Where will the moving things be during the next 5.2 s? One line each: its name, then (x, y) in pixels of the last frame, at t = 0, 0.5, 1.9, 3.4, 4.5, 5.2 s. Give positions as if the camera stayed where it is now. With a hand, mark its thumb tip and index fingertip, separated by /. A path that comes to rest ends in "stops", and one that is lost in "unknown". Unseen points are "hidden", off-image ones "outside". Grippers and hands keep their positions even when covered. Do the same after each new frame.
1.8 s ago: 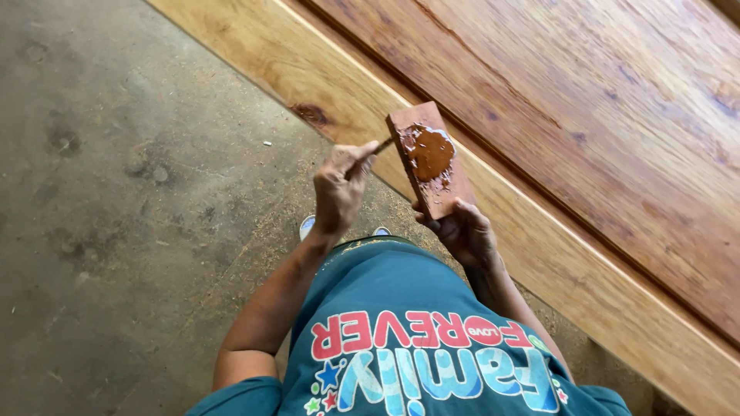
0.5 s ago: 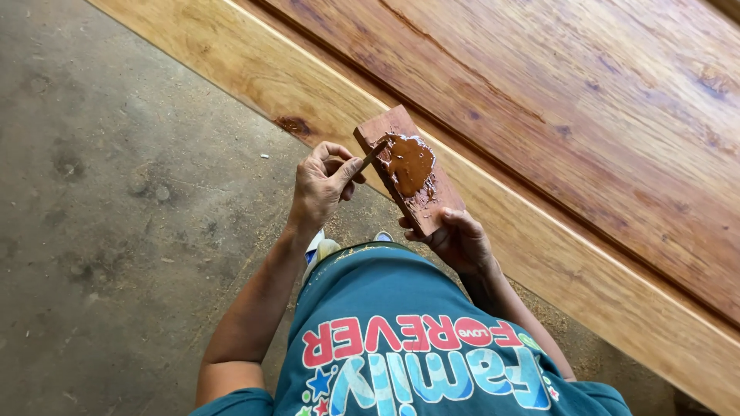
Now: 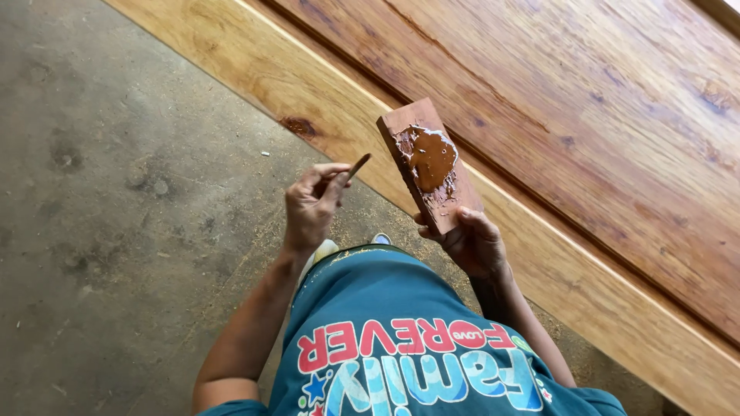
reddish wooden block with brown filler: (431, 166) (464, 152) (462, 168) (436, 167) (408, 175) (408, 178)
thin wooden applicator stick: (347, 177) (324, 191) (262, 144) (255, 142) (359, 153) (359, 161)
left hand: (347, 176)/(348, 170) (327, 189)/(329, 185) (272, 135)/(278, 128) (263, 135)/(270, 128) (355, 155)/(365, 145) (360, 168)/(369, 152)
right hand: (461, 210)/(439, 189) (490, 201)/(466, 181) (483, 220)/(462, 200) (459, 214)/(438, 199) (429, 223)/(422, 211) (436, 226)/(420, 217)

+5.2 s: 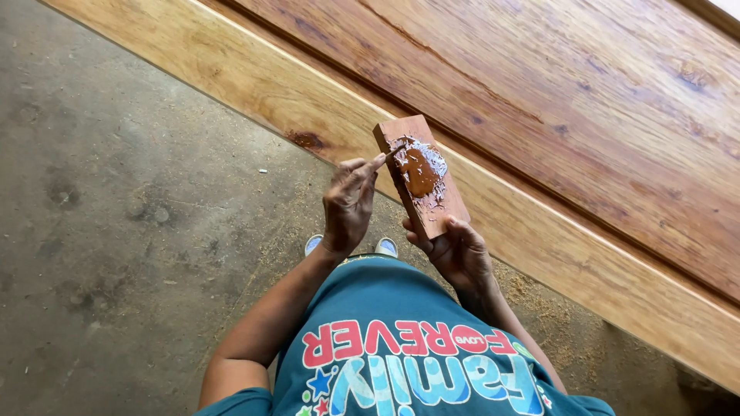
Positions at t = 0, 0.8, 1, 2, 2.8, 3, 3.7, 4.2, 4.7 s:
reddish wooden block with brown filler: (421, 177) (443, 173) (447, 172) (446, 165) (449, 166) (447, 169) (450, 167) (447, 162) (432, 163)
thin wooden applicator stick: (373, 165) (259, 156) (264, 152) (272, 166) (274, 157) (276, 161) (299, 176) (293, 172) (284, 165)
left hand: (375, 172)/(383, 156) (273, 149)/(273, 140) (279, 145)/(280, 138) (284, 156)/(287, 154) (290, 150)/(293, 145) (287, 155)/(290, 148) (309, 167)/(313, 158) (304, 165)/(308, 158) (295, 160)/(299, 154)
right hand: (453, 220)/(436, 213) (469, 218)/(446, 198) (473, 216)/(449, 199) (475, 208)/(448, 198) (476, 210)/(452, 201) (475, 211)/(451, 202) (482, 206)/(458, 201) (477, 204)/(452, 195) (460, 206)/(438, 198)

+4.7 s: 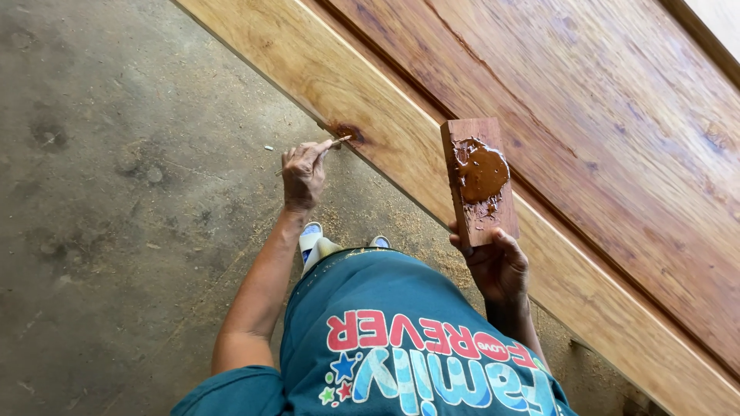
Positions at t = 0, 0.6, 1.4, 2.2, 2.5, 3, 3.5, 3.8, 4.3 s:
reddish wooden block with brown filler: (480, 181) (473, 183) (454, 202) (448, 205) (451, 203) stops
right hand: (501, 229)/(479, 218) (489, 235)/(470, 216) (456, 257)/(450, 230) (448, 258)/(445, 229) (451, 256)/(447, 228) stops

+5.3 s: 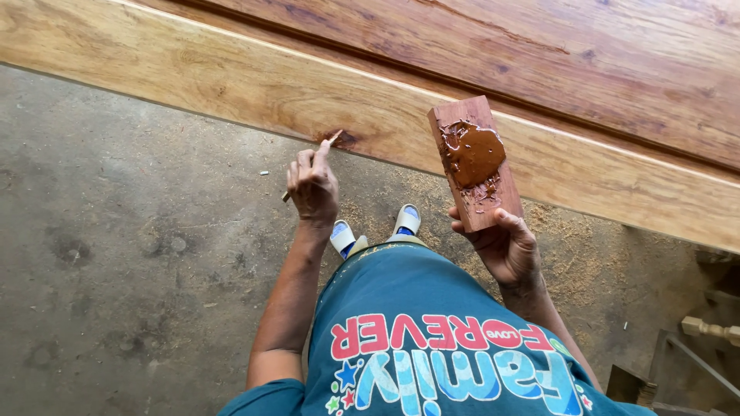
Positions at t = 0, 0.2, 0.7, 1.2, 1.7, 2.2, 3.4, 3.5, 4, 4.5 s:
thin wooden applicator stick: (312, 165) (298, 164) (317, 172) (311, 172) (290, 168) (302, 170) (299, 173) (301, 172) (301, 174) (311, 177)
left hand: (319, 158)/(325, 146) (304, 155)/(310, 144) (325, 165)/(335, 156) (318, 164)/(326, 156) (295, 158)/(301, 148) (312, 161)/(318, 155) (306, 162)/(309, 154) (309, 162)/(312, 155) (308, 164)/(311, 155) (317, 171)/(322, 160)

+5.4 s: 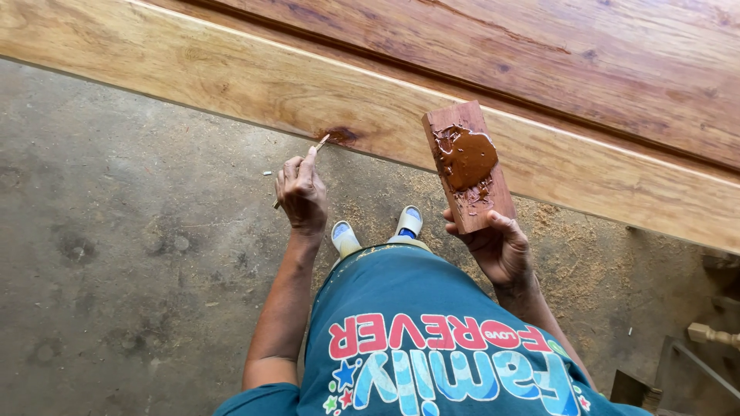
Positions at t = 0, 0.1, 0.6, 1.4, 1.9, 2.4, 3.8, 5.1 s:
reddish wooden block with brown filler: (468, 166) (467, 167) (470, 167) (465, 172) (458, 178) (472, 181) (577, 116) (634, 58)
thin wooden applicator stick: (302, 170) (304, 171) (322, 176) (370, 175) (402, 168) (377, 172) (513, 83) (563, 20)
left hand: (309, 162)/(314, 151) (312, 163)/(317, 152) (331, 170)/(336, 160) (382, 176)/(385, 160) (406, 172)/(417, 163) (386, 173)/(389, 155) (510, 83)/(518, 71) (572, 17)/(585, 17)
right hand: (494, 215)/(475, 191) (493, 215)/(473, 190) (494, 214)/(476, 190) (488, 215)/(470, 206) (477, 223)/(464, 211) (490, 224)/(473, 210) (587, 161)/(580, 144) (645, 107)/(640, 88)

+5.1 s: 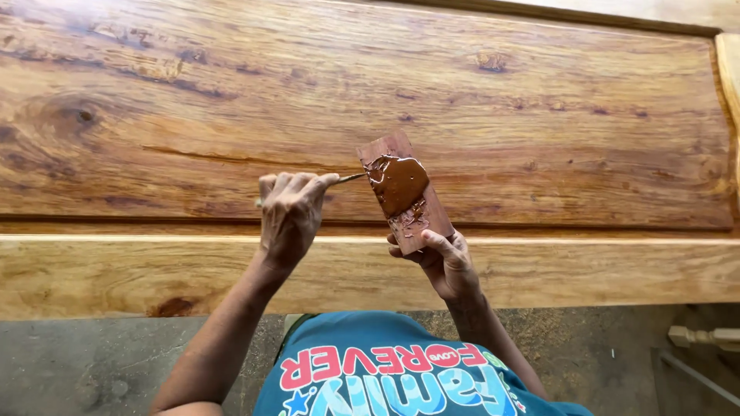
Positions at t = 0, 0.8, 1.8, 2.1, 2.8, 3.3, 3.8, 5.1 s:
reddish wooden block with brown filler: (405, 193) (406, 187) (367, 29) (374, 14) (379, 12) (374, 14) (371, 14) (369, 22)
thin wooden applicator stick: (317, 187) (326, 188) (271, 41) outside outside outside outside outside
left hand: (325, 183)/(337, 179) (341, 184)/(349, 185) (267, 38)/(274, 36) outside outside outside outside outside
right hand: (426, 235)/(421, 215) (426, 224)/(421, 209) (380, 62)/(372, 51) (380, 49)/(377, 37) (386, 46)/(377, 36) (381, 47)/(372, 37) (379, 46)/(371, 35) (377, 58)/(377, 45)

